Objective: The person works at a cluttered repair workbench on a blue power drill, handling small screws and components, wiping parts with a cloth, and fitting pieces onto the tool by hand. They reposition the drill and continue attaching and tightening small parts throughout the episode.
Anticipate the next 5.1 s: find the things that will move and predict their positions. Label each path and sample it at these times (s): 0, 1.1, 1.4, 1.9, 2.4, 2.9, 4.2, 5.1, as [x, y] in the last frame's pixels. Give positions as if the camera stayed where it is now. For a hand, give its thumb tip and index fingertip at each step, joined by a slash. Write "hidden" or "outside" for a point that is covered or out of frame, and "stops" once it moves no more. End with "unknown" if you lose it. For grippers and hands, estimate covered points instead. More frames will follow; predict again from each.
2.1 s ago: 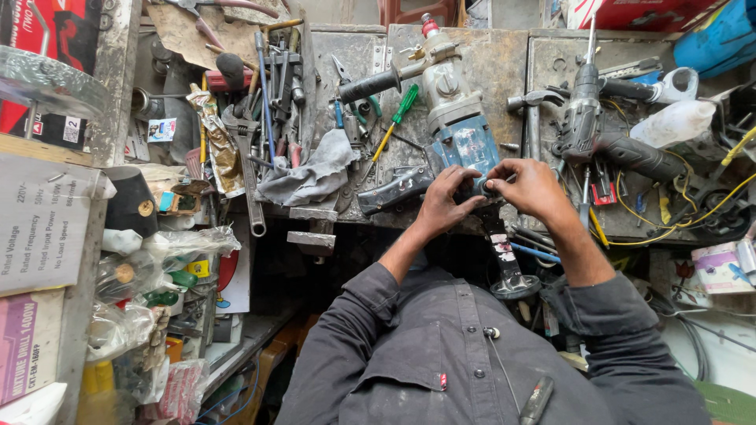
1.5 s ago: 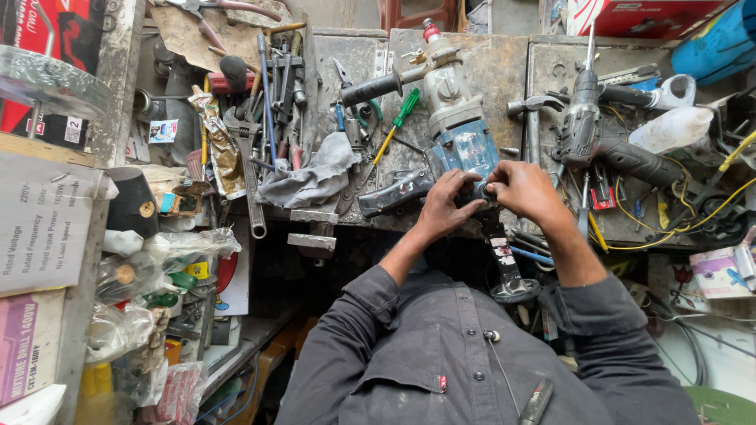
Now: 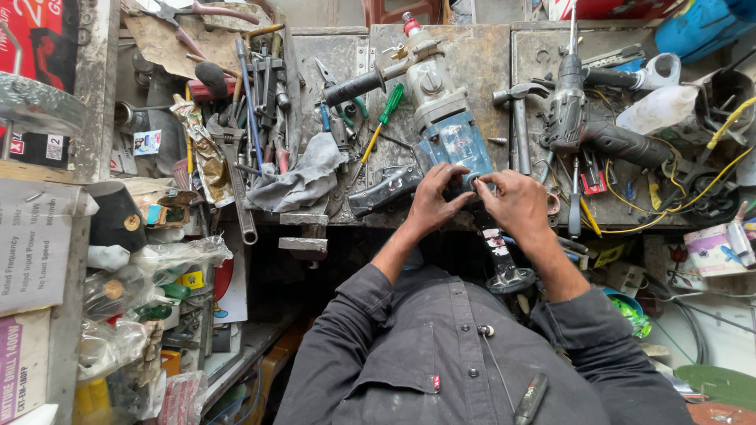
right hand: [477, 185]/[484, 182] [488, 190]/[491, 180] [475, 187]/[478, 177] [482, 190]/[476, 175] [490, 199]/[475, 177] [490, 184]/[497, 168] [501, 174]/[494, 163] [496, 169]/[490, 159]

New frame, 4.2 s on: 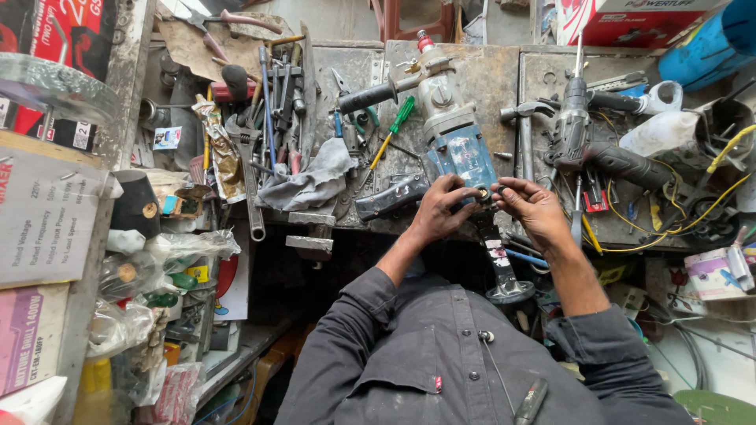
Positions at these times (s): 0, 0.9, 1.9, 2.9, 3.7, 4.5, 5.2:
right hand: [506, 190]/[500, 179] [501, 185]/[496, 175] [494, 192]/[496, 184] [490, 199]/[486, 191] [486, 198]/[484, 187] [487, 202]/[481, 192] [486, 201]/[480, 191]

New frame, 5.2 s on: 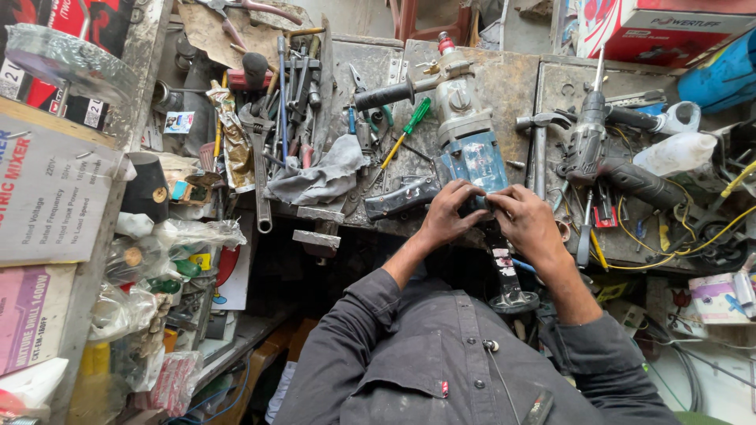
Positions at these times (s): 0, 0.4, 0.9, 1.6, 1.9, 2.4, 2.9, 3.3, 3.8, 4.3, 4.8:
green-handled screwdriver with yellow shaft: [404, 135] [404, 135] [404, 135] [404, 135] [404, 135] [404, 135] [404, 135] [425, 107] [550, 68] [619, 145] [590, 177]
left hand: [485, 213]/[481, 194] [485, 214]/[480, 194] [487, 214]/[483, 193] [486, 213]/[484, 192] [485, 213]/[482, 193] [483, 216]/[481, 194] [439, 135]/[436, 128] [416, 118]/[418, 105] [445, 106]/[451, 56] [511, 173]/[525, 127] [519, 195]/[558, 162]

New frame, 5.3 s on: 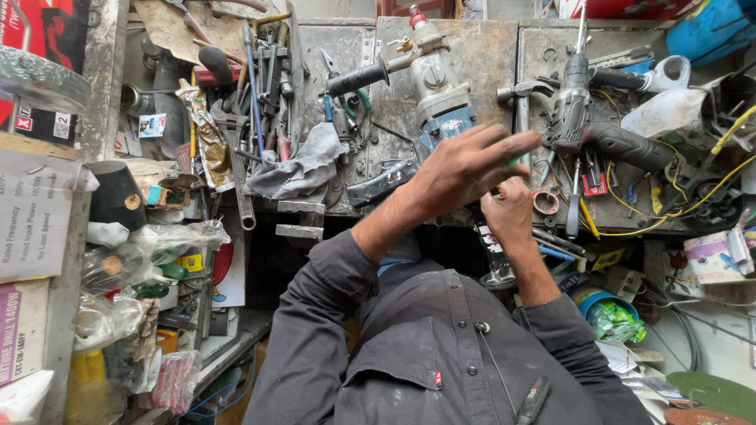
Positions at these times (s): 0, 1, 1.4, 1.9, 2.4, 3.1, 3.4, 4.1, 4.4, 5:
green-handled screwdriver with yellow shaft: [510, 162] [507, 163] [512, 170] hidden hidden hidden [527, 144] stops
left hand: [524, 176]/[540, 132] [528, 169]/[531, 129] [525, 165]/[534, 127] [504, 161]/[525, 142] [531, 149]/[511, 157] [565, 122]/[557, 143] [568, 132]/[550, 136] [573, 133]/[553, 139] [580, 137]/[558, 141] [581, 143]/[559, 140]
right hand: [480, 186]/[487, 184] [477, 183]/[486, 178] [472, 185]/[482, 177] [473, 184]/[484, 176] [474, 185]/[486, 171] [501, 160]/[504, 153] [507, 166]/[504, 166] [505, 165]/[507, 159] [501, 171]/[504, 161] [498, 171]/[504, 159]

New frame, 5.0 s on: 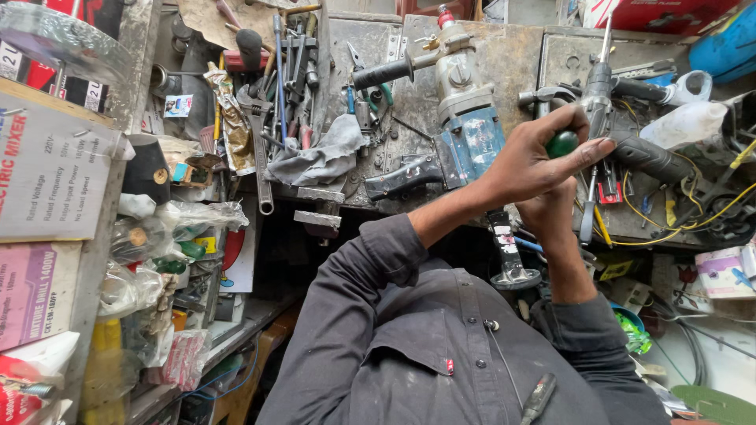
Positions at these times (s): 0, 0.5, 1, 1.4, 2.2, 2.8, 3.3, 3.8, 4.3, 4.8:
blue and silver power drill: [468, 113] [468, 113] [468, 113] [468, 113] [468, 113] [486, 110] [497, 104] [492, 114] [471, 118] [475, 115]
green-handled screwdriver with yellow shaft: [561, 145] [557, 145] [564, 144] [470, 79] [300, 142] [297, 145] [309, 136] stops
left hand: [604, 150]/[581, 146] [593, 150]/[576, 141] [593, 137]/[577, 148] [484, 80]/[485, 81] [342, 108]/[345, 78] [343, 115]/[344, 81] [486, 44]/outside outside [543, 6]/outside [463, 65]/[447, 33]
right hand: [514, 175]/[521, 164] [513, 175]/[519, 165] [514, 178]/[516, 176] [516, 179]/[530, 161] [408, 182]/[386, 155] [438, 166]/[441, 146] [474, 146]/[483, 134] [515, 158]/[526, 146] [562, 134]/[567, 118] [600, 104]/[585, 101]

